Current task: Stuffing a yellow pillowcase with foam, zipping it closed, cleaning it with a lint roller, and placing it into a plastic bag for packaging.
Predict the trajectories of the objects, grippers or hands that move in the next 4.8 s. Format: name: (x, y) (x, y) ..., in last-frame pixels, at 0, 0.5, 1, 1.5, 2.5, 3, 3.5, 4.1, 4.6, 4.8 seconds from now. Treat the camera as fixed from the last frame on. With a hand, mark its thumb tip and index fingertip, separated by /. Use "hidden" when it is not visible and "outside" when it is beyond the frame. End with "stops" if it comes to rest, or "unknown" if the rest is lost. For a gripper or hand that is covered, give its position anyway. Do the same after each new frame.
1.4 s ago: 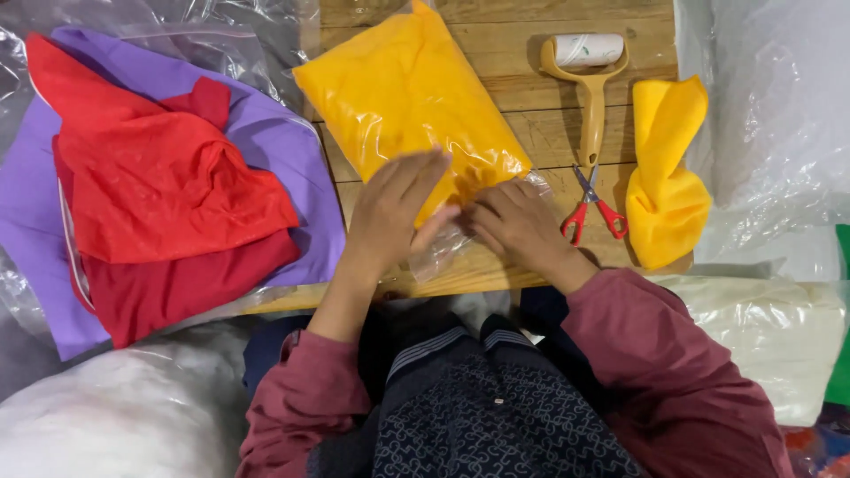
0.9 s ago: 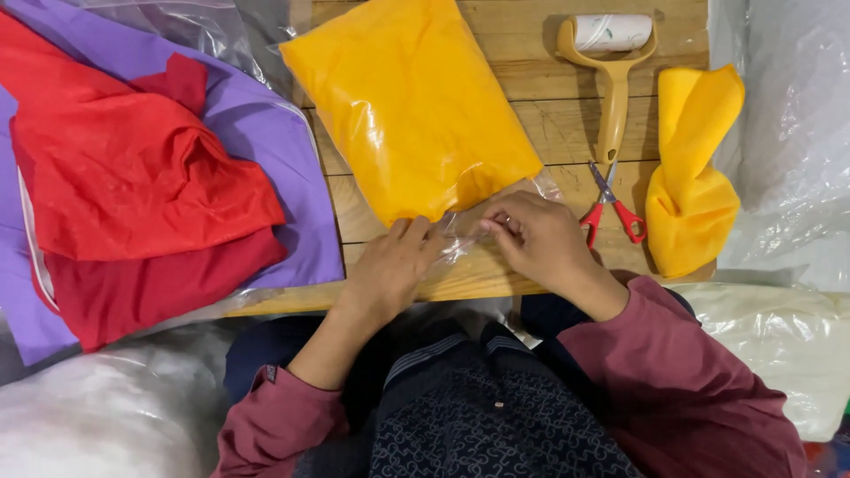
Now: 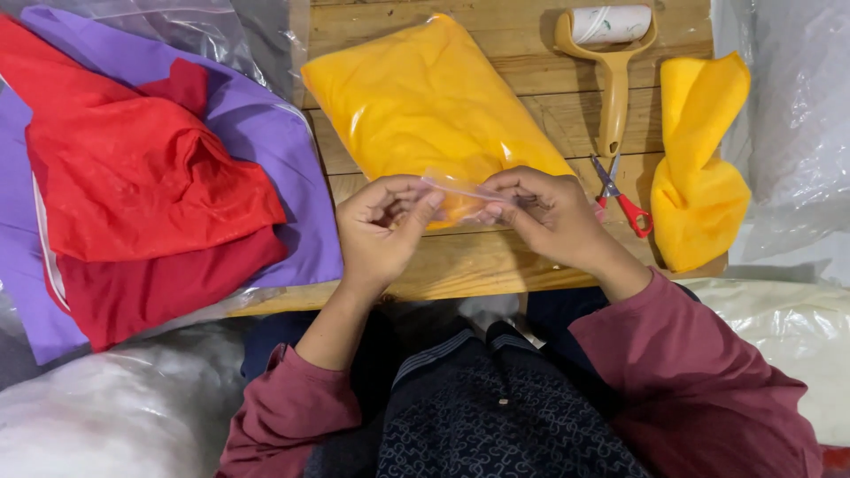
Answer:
clear zip bag containing yellow pillow: (428, 122) (442, 116) (452, 112) (455, 115) (456, 122) (453, 123) (444, 124) (442, 124) (436, 131) (433, 135)
left hand: (438, 198)/(432, 182) (460, 210)/(456, 200) (461, 208)/(460, 203) (481, 224)/(481, 221) (488, 235)/(486, 236) (480, 243)/(461, 218) (463, 220)/(460, 216) (443, 214)/(435, 209) (487, 224)/(485, 220) (465, 223)/(465, 222)
right hand: (491, 202)/(481, 187) (492, 211)/(486, 209) (496, 218)/(489, 222) (487, 223)/(487, 218) (498, 226)/(490, 234) (513, 208)/(503, 216) (506, 209)/(507, 202) (519, 204)/(511, 213) (504, 221)/(496, 228) (518, 221)/(511, 221)

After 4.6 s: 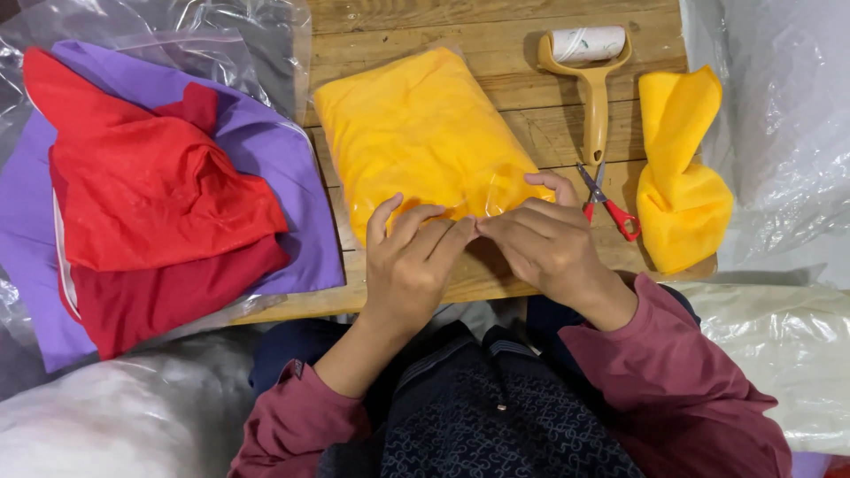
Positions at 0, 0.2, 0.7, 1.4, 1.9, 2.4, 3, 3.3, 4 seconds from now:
clear zip bag containing yellow pillow: (422, 141) (419, 144) (427, 146) (417, 148) (407, 152) (403, 153) (403, 157) (417, 143) (413, 177)
left hand: (472, 226)/(470, 222) (451, 225)/(452, 224) (472, 229)/(472, 231) (484, 244)/(477, 227) (473, 233)/(471, 232) (490, 245)/(488, 249) (489, 244)/(486, 246) (458, 234)/(452, 235) (428, 286)/(432, 289)
right hand: (488, 222)/(480, 229) (501, 222)/(494, 222) (507, 222)/(497, 230) (508, 222)/(509, 226) (497, 238)/(506, 232) (494, 243)/(500, 246) (500, 245)/(498, 249) (541, 203)/(536, 204) (501, 268)/(507, 271)

